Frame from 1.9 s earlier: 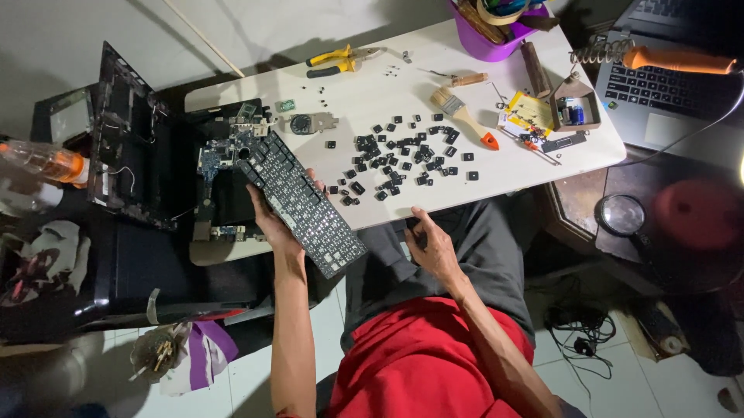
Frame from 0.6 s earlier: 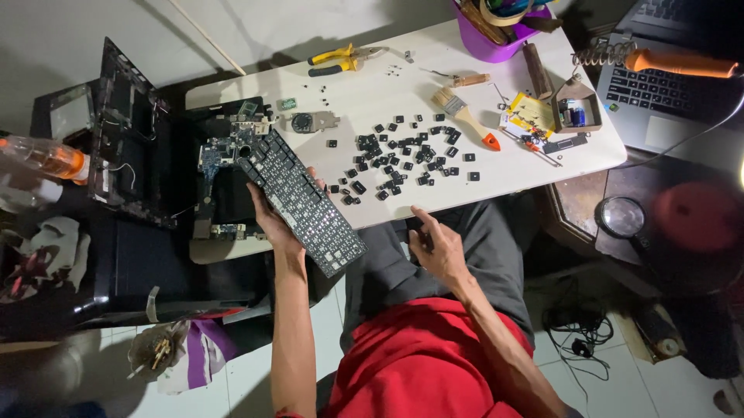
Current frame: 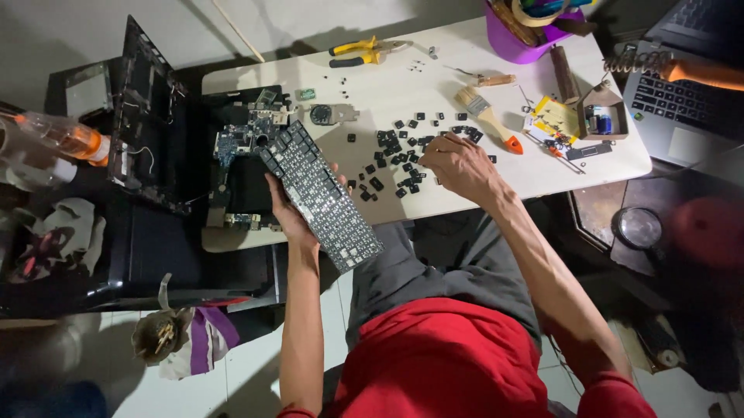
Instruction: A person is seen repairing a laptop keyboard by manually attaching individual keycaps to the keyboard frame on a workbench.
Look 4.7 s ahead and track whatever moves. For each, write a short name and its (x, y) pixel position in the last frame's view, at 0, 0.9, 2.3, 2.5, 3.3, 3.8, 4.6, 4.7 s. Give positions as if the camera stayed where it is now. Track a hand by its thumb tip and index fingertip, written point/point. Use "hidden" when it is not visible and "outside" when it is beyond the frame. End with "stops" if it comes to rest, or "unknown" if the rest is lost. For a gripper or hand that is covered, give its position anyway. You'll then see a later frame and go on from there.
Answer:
black laptop keyboard: (321, 196) (322, 197) (374, 227) stops
small black keycap: hidden (444, 151) (422, 222) (421, 225) stops
left hand: (273, 175)/(312, 158) (271, 174)/(314, 157) (313, 227)/(361, 187) (309, 230)/(356, 188) (308, 233)/(358, 190) (312, 237)/(358, 191) stops
right hand: (428, 163)/(427, 164) (450, 156)/(448, 142) (428, 226)/(428, 221) (426, 228)/(425, 224) (419, 234)/(421, 228) (419, 235)/(421, 231) stops

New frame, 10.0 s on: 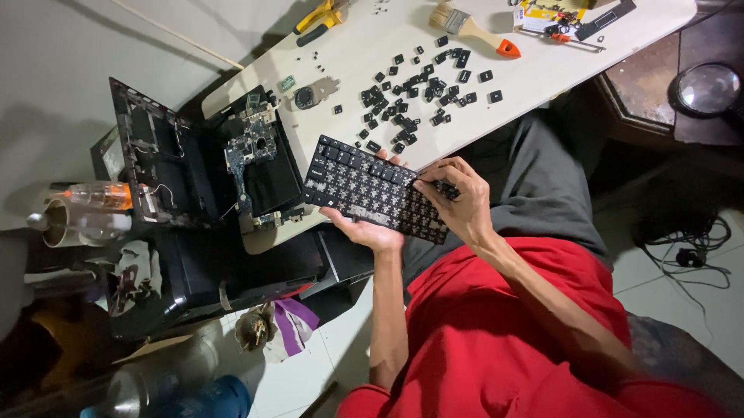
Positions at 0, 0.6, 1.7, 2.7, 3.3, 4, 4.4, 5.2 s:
black laptop keyboard: (379, 189) (377, 190) (379, 190) (381, 174) (391, 166) stops
left hand: (320, 209)/(346, 155) (319, 209)/(347, 155) (322, 203)/(359, 156) (362, 201)/(354, 187) (435, 185)/(403, 161) (438, 178)/(408, 165) (446, 176)/(418, 165) (448, 184)/(425, 167)
right hand: (416, 182)/(423, 179) (417, 185)/(416, 179) (420, 189)/(419, 184) (425, 187)/(426, 185) (437, 179)/(436, 169) (435, 181)/(434, 166) (438, 176)/(438, 167) (443, 179)/(441, 175)

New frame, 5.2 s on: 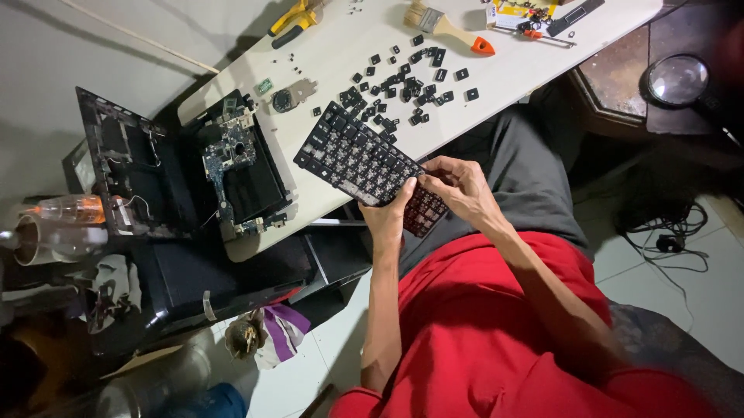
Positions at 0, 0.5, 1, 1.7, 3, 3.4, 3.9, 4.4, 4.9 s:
left hand: (431, 184)/(408, 168) (396, 185)/(382, 160) (356, 196)/(351, 184) (353, 198)/(394, 162) (356, 192)/(396, 166) (366, 209)/(360, 193) (368, 204)/(358, 189) (390, 195)/(401, 173) (375, 200)/(372, 188)
right hand: (425, 180)/(422, 175) (425, 175)/(424, 180) (407, 185)/(411, 170) (412, 188)/(418, 190) (414, 187)/(415, 176) (412, 185)/(417, 173) (409, 184)/(418, 162) (408, 191)/(420, 176) (407, 195)/(423, 176)

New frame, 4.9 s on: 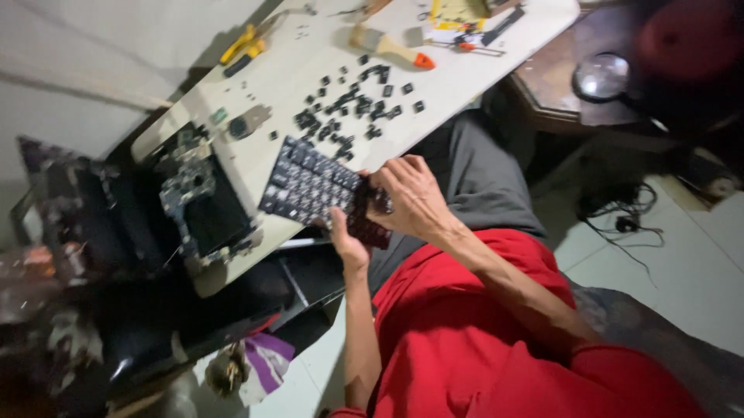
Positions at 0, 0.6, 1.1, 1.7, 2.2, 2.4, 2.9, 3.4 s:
black laptop keyboard: (329, 193) (311, 203) (305, 202) (294, 214) (292, 221) (291, 219) (302, 217) (297, 213)
left hand: (341, 216)/(337, 205) (303, 225)/(289, 213) (298, 222)/(293, 211) (273, 233)/(276, 186) (256, 243)/(266, 199) (251, 241)/(271, 192) (265, 238)/(275, 199) (266, 225)/(281, 173)
right hand: (365, 208)/(378, 188) (381, 199)/(383, 185) (361, 199)/(361, 179) (342, 225)/(337, 194) (363, 208)/(351, 182) (372, 199)/(350, 183) (345, 217)/(326, 199) (345, 217)/(328, 199)

